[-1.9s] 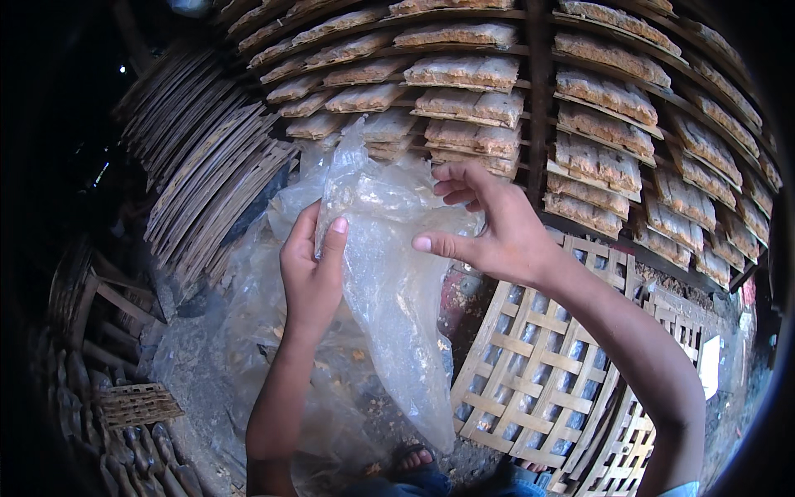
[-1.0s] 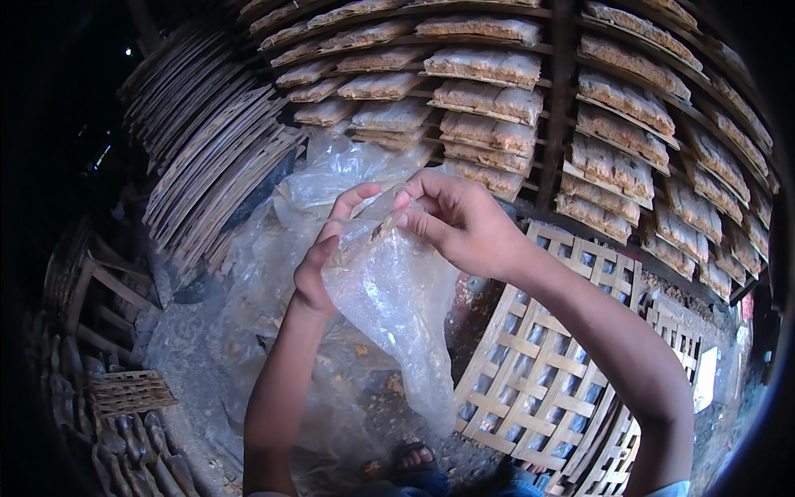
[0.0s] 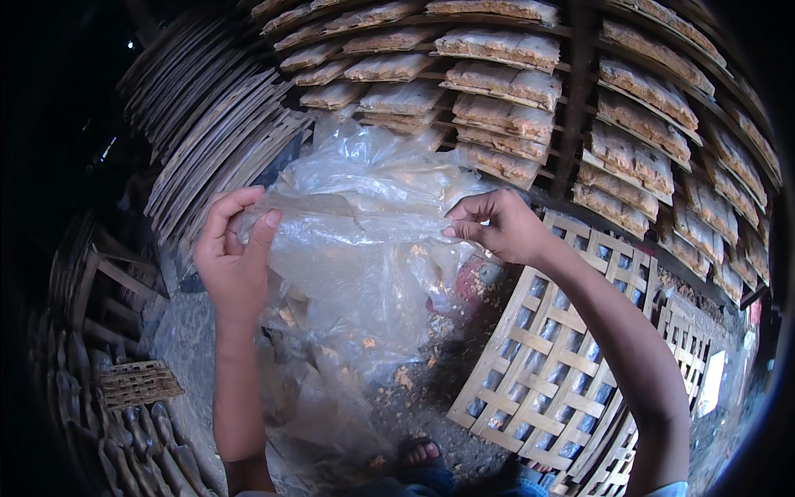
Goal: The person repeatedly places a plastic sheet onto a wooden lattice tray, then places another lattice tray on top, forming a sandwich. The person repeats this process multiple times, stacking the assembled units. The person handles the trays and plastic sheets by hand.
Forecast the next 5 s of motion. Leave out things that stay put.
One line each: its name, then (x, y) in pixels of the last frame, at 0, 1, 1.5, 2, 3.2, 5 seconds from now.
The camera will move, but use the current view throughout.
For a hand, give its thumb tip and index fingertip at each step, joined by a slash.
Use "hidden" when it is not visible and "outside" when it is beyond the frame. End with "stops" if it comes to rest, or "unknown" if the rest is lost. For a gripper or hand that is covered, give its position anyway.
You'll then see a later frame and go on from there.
translucent plastic sheet: (360, 261) (430, 249) (427, 321) (435, 309) (505, 249) (413, 311)
left hand: (270, 218)/(255, 194) (370, 247)/(358, 220) (405, 277)/(363, 244) (424, 295)/(403, 243) (407, 304)/(395, 292) (389, 337)/(393, 317)
right hand: (443, 239)/(445, 231) (480, 149)/(475, 122) (405, 254)/(375, 219) (465, 241)/(448, 235) (575, 117)/(566, 107) (410, 183)/(418, 173)

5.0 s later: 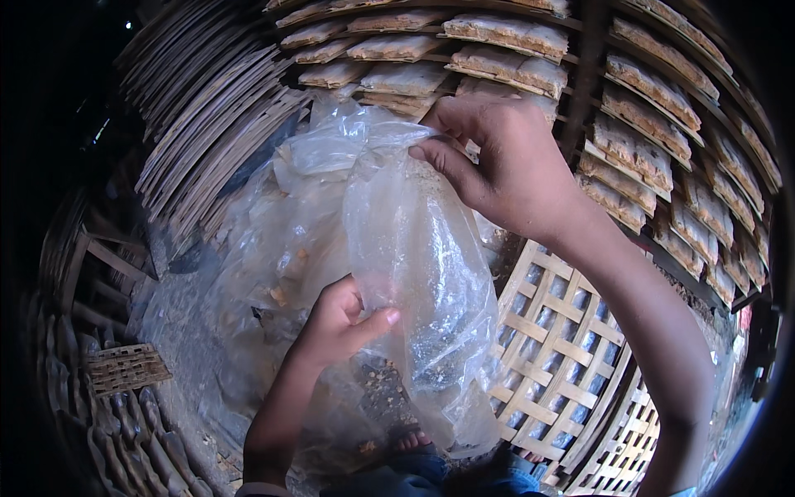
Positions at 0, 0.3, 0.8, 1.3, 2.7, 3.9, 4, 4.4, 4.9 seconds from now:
translucent plastic sheet: (422, 283) (429, 221) (517, 142) (611, 314) (555, 336) stops
left hand: (393, 312)/(398, 291) (345, 249)/(347, 239) (388, 207)/(366, 161) (484, 320)/(514, 327) (521, 303)/(530, 286) (505, 342)/(513, 331) (502, 344)/(510, 334) (491, 332)/(502, 329) (479, 317)/(466, 306)
right hand: (429, 149)/(436, 140) (489, 94)/(504, 89) (655, 64)/(650, 63) (661, 418)/(672, 412) (583, 361)/(597, 332) unknown

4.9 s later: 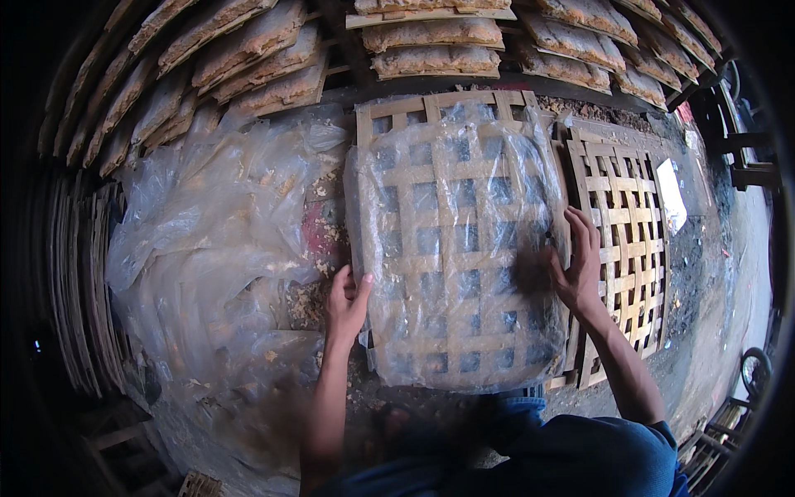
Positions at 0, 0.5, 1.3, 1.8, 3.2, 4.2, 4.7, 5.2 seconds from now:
translucent plastic sheet: (457, 248) (431, 254) (442, 250) (442, 249) (473, 227) (469, 246) stops
woven wooden lattice tray: (625, 252) (625, 252) (625, 252) (625, 252) (625, 252) (629, 255) (731, 271) (718, 235)
left hand: (367, 278)/(351, 270) (340, 279)/(335, 283) (392, 298)/(386, 260) (343, 244)/(339, 236) (360, 227)/(333, 193) (325, 179)/(332, 150) (345, 196)/(354, 162) (352, 175)/(352, 152)
right hand: (550, 252)/(565, 218) (550, 280)/(573, 252) (512, 302)/(520, 257) (526, 249)/(539, 211) (553, 161)/(564, 154) (574, 273)/(606, 247) (749, 294)/(752, 268) unknown

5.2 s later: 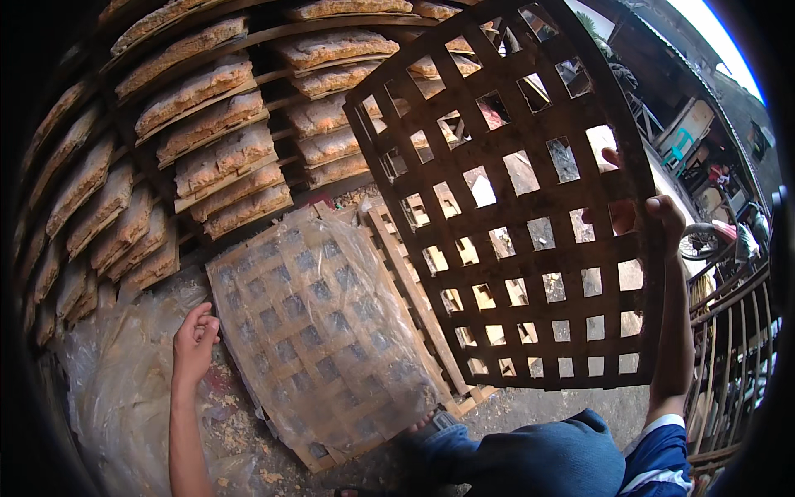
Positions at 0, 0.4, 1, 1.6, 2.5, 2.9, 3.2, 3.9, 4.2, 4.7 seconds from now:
woven wooden lattice tray: (503, 211) (360, 263) (310, 340) (315, 340) stops
left hand: (214, 322)/(211, 304) (206, 306)/(228, 300) (232, 349)/(230, 345) (228, 343)/(217, 337) (252, 371)/(236, 361) (253, 369)/(236, 361) (249, 368)/(228, 348) (303, 377)/(304, 361) (300, 371)/(305, 362) (301, 367)/(307, 360)
right hand: (651, 199)/(610, 161) (507, 208)/(447, 184) (392, 296)/(387, 280) (395, 286)/(388, 265) (396, 326)/(381, 305) (400, 326)/(397, 322) (445, 288)/(444, 292) (423, 321)/(417, 301) (402, 339)/(389, 320) (404, 342)/(389, 325)

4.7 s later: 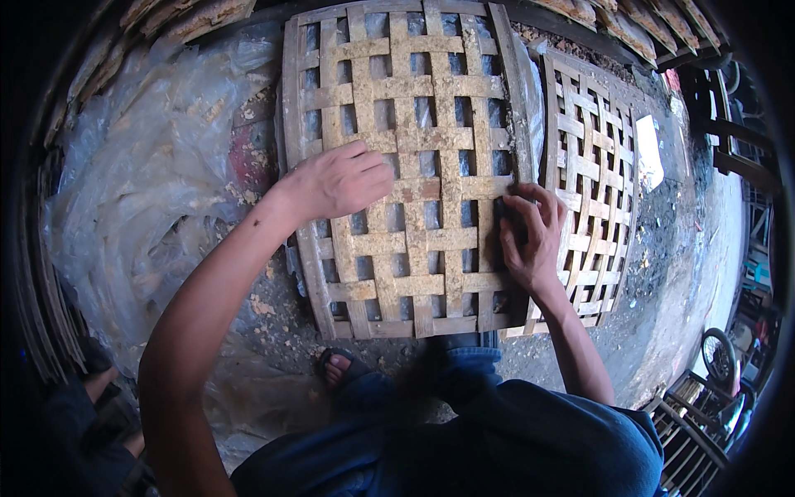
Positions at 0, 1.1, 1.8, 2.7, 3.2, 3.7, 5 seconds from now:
left hand: (366, 188)/(379, 182) (299, 131)/(284, 135) (261, 174)/(257, 171) (260, 190)/(260, 185) (262, 193)/(263, 186) (259, 193)/(260, 186) (260, 200)/(262, 195)
right hand: (510, 224)/(511, 195) (512, 222)/(510, 204) (514, 255)/(516, 222) (613, 214)/(623, 196) (510, 245)/(513, 218) (515, 226)/(516, 218) (585, 170)/(590, 157)

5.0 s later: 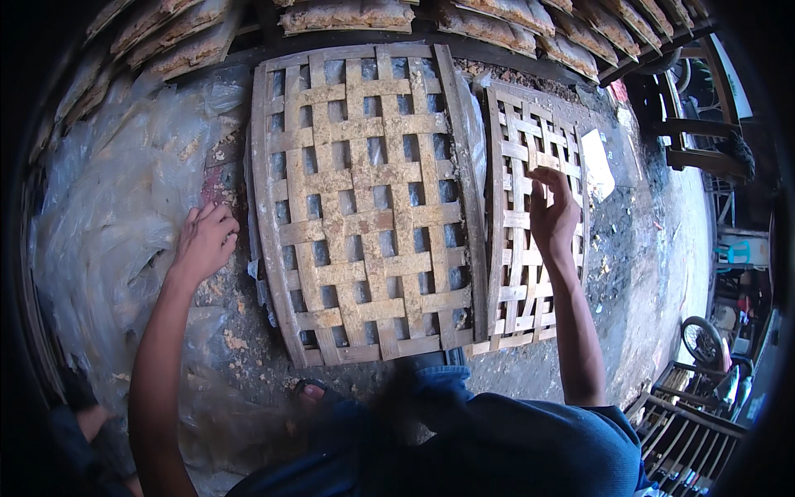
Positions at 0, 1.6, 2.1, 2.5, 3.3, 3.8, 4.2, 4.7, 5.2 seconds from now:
left hand: (229, 239)/(230, 234) (236, 245)/(238, 240) (228, 240)/(228, 235) (234, 226)/(238, 213) (264, 187)/(260, 182) (312, 187)/(317, 163) (344, 188)/(349, 169) (348, 180)/(346, 171) (346, 177)/(343, 171)
right hand: (528, 189)/(531, 176) (461, 185)/(459, 180) (582, 227)/(591, 206) (464, 235)/(461, 209) (473, 225)/(476, 223) (520, 211)/(533, 189) (449, 227)/(456, 195) stops

